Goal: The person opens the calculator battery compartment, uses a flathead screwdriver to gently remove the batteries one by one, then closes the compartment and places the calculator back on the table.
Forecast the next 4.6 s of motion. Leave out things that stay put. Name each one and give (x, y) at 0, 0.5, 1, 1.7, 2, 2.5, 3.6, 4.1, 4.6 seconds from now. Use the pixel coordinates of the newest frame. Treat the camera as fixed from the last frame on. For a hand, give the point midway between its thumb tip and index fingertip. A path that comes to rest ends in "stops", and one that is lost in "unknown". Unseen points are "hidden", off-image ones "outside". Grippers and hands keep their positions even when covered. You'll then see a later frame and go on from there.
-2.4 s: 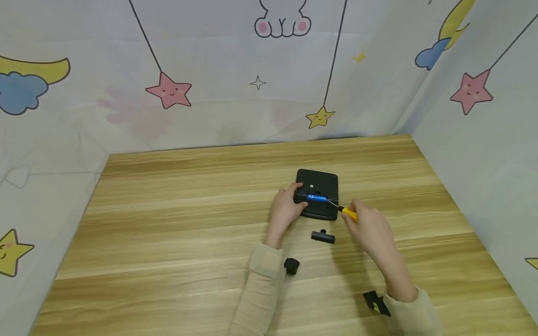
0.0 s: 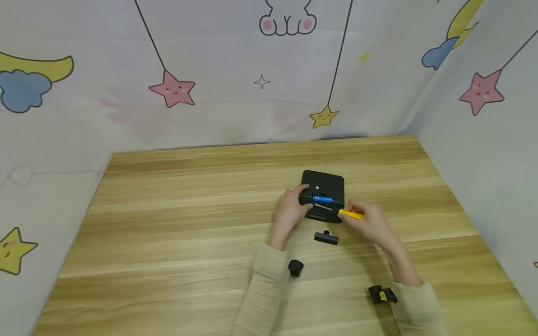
yellow-handled flathead screwdriver: (344, 213) (358, 212) (360, 214) (362, 214) (362, 215) (366, 216) (377, 216) stops
right hand: (336, 216) (350, 215) (352, 216) (354, 217) (354, 218) (357, 218) (370, 217) stops

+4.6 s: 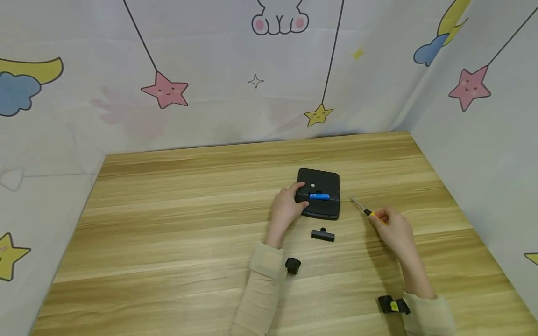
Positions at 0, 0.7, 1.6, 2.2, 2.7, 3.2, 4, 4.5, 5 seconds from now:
yellow-handled flathead screwdriver: (372, 215) (370, 219) (371, 220) (370, 223) (370, 223) (359, 214) (359, 214) hidden hidden
right hand: (366, 216) (365, 220) (364, 223) (364, 224) (363, 220) (359, 212) (337, 201) (322, 197) (314, 196)

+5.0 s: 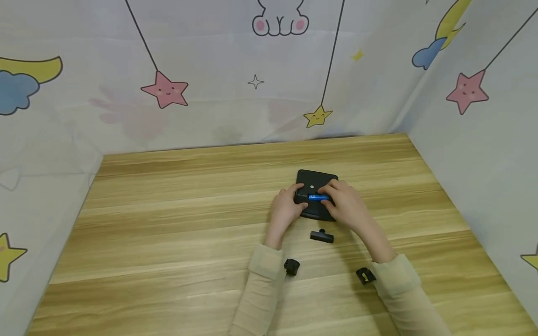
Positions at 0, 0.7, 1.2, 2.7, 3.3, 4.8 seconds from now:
blue battery: (319, 197) (319, 198) (318, 198) (319, 198) (325, 201) (342, 214)
right hand: (314, 197) (313, 199) (312, 198) (314, 198) (318, 201) (336, 214)

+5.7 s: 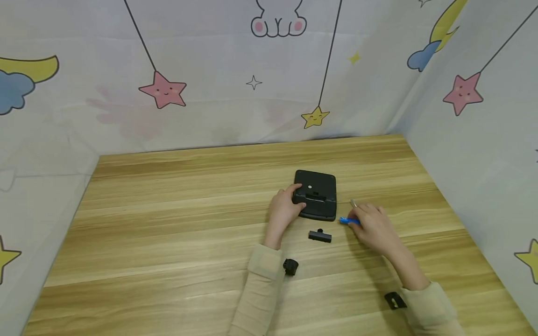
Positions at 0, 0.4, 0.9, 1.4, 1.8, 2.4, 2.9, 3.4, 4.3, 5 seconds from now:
right hand: (342, 220) (343, 223) (344, 223) (343, 224) (341, 223) (338, 220) (330, 224) (319, 230) (312, 234) (314, 233)

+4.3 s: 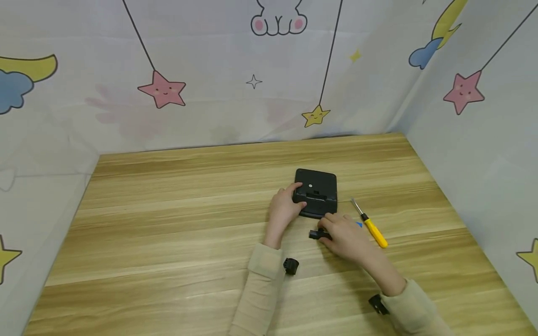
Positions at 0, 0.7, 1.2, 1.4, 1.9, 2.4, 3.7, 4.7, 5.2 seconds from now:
black battery compartment cover: (320, 234) (322, 233) (324, 227) (325, 223) (322, 209) (321, 201) (317, 194) stops
right hand: (313, 233) (315, 232) (319, 227) (320, 223) (318, 213) (316, 201) (310, 194) stops

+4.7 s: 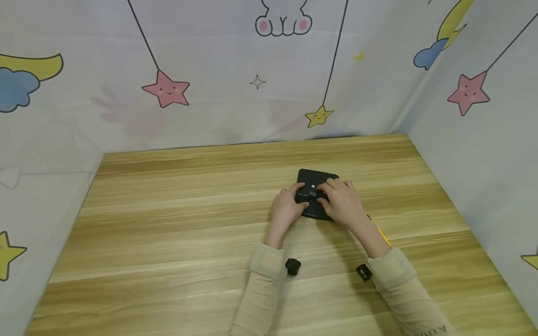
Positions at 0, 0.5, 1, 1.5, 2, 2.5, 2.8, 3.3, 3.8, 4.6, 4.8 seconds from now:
right hand: (313, 194) (313, 195) (314, 196) (313, 195) (313, 196) (316, 198) (323, 195) (331, 195) stops

